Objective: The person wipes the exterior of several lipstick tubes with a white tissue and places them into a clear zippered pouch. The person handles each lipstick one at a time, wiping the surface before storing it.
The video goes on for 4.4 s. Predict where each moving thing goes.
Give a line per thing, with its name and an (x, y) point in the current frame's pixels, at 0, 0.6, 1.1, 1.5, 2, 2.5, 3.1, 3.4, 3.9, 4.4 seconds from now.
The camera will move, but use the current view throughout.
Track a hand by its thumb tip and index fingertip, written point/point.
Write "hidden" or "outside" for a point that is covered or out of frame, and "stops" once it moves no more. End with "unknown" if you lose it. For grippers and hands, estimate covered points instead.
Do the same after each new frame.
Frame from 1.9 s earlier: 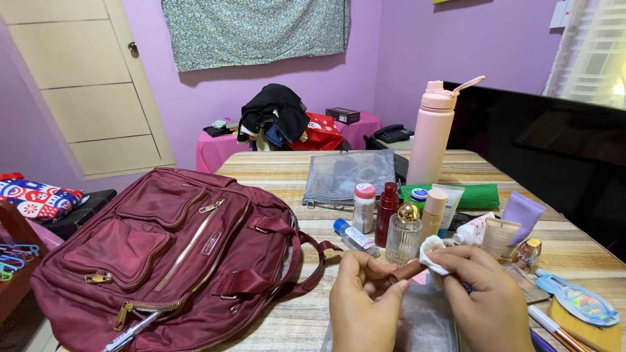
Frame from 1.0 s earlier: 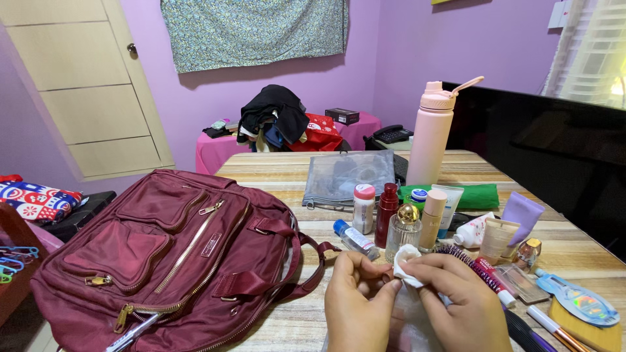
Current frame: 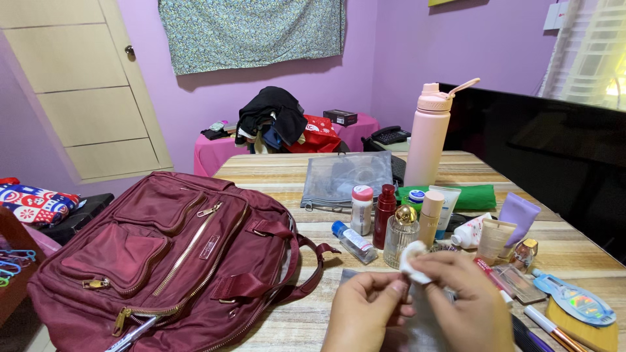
brown lipstick tube: (404, 280) (402, 277) (410, 277) (404, 275) (404, 273) (413, 272) (413, 266) (411, 264) (408, 273) (402, 269)
white tissue: (414, 262) (415, 261) (431, 258) (414, 261) (409, 264) (446, 259) (446, 261) (445, 261) (438, 250) (403, 266)
left hand: (399, 285)/(402, 282) (392, 282)/(402, 282) (396, 286)/(402, 290) (392, 282)/(400, 285) (392, 280)/(398, 282) (391, 283)/(400, 289) (383, 275)/(392, 269) (388, 279)/(389, 264) (399, 284)/(404, 279) (392, 281)/(395, 279)
right hand: (427, 283)/(415, 260) (425, 280)/(417, 260) (439, 275)/(434, 259) (431, 283)/(416, 262) (425, 289)/(410, 268) (450, 267)/(446, 251) (460, 266)/(455, 250) (460, 267)/(454, 247) (448, 269)/(442, 251) (417, 289)/(403, 267)

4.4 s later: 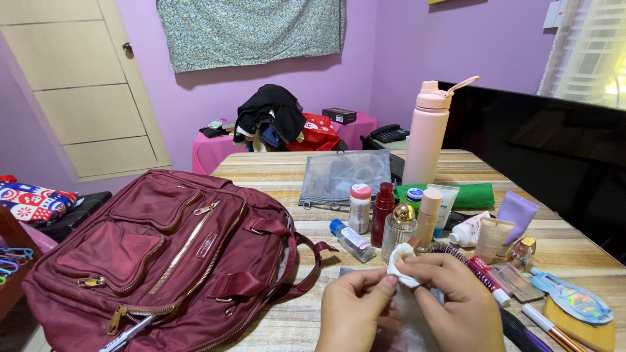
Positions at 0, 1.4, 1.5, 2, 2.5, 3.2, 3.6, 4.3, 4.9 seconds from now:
brown lipstick tube: (401, 267) (394, 256) (398, 262) (412, 272) (407, 268) (409, 271) (409, 270) (403, 276) (413, 283)
white tissue: (402, 264) (396, 273) (403, 270) (444, 262) (438, 266) (439, 266) (439, 265) (415, 261) (433, 258)
left hand: (391, 279)/(394, 277) (385, 274)/(395, 268) (387, 278)/(396, 275) (395, 287)/(406, 282) (386, 276)/(391, 275) (391, 279)/(400, 272) (390, 281)/(397, 277) (395, 286)/(403, 280) (402, 295)/(411, 290)
right hand: (416, 287)/(402, 266) (406, 290)/(398, 274) (411, 285)/(405, 271) (448, 269)/(448, 244) (445, 267)/(441, 251) (447, 266)/(443, 250) (444, 268)/(441, 251) (422, 278)/(414, 262) (438, 272)/(432, 258)

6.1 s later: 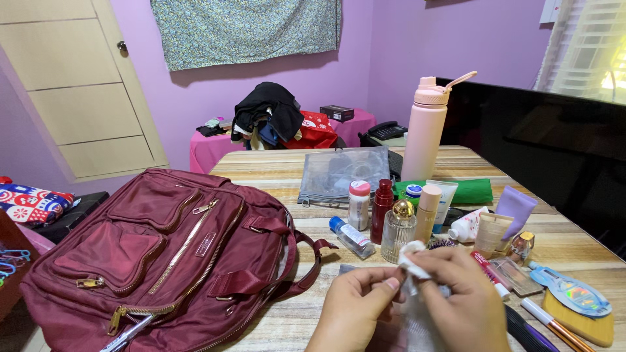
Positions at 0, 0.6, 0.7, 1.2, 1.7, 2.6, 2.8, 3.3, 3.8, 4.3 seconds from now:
brown lipstick tube: (401, 275) (412, 274) (412, 274) (415, 273) (397, 271) (400, 277) (408, 278) (399, 274) (407, 274) (406, 273)
white tissue: (412, 261) (442, 261) (440, 265) (440, 259) (407, 264) (415, 261) (429, 259) (409, 265) (423, 261) (417, 263)
left hand: (395, 282)/(403, 277) (395, 283)/(403, 286) (394, 282)/(403, 286) (406, 291)/(407, 294) (389, 274)/(402, 280) (387, 274)/(402, 283) (395, 278)/(408, 290) (401, 285)/(401, 271) (403, 286)/(407, 278) (398, 281)/(402, 276)
right hand: (420, 278)/(412, 259) (446, 260)/(442, 247) (447, 260)/(439, 249) (440, 261)/(439, 246) (419, 283)/(409, 263) (423, 278)/(417, 262) (434, 271)/(428, 254) (416, 283)/(408, 262) (431, 273)/(424, 255) (425, 278)/(416, 261)

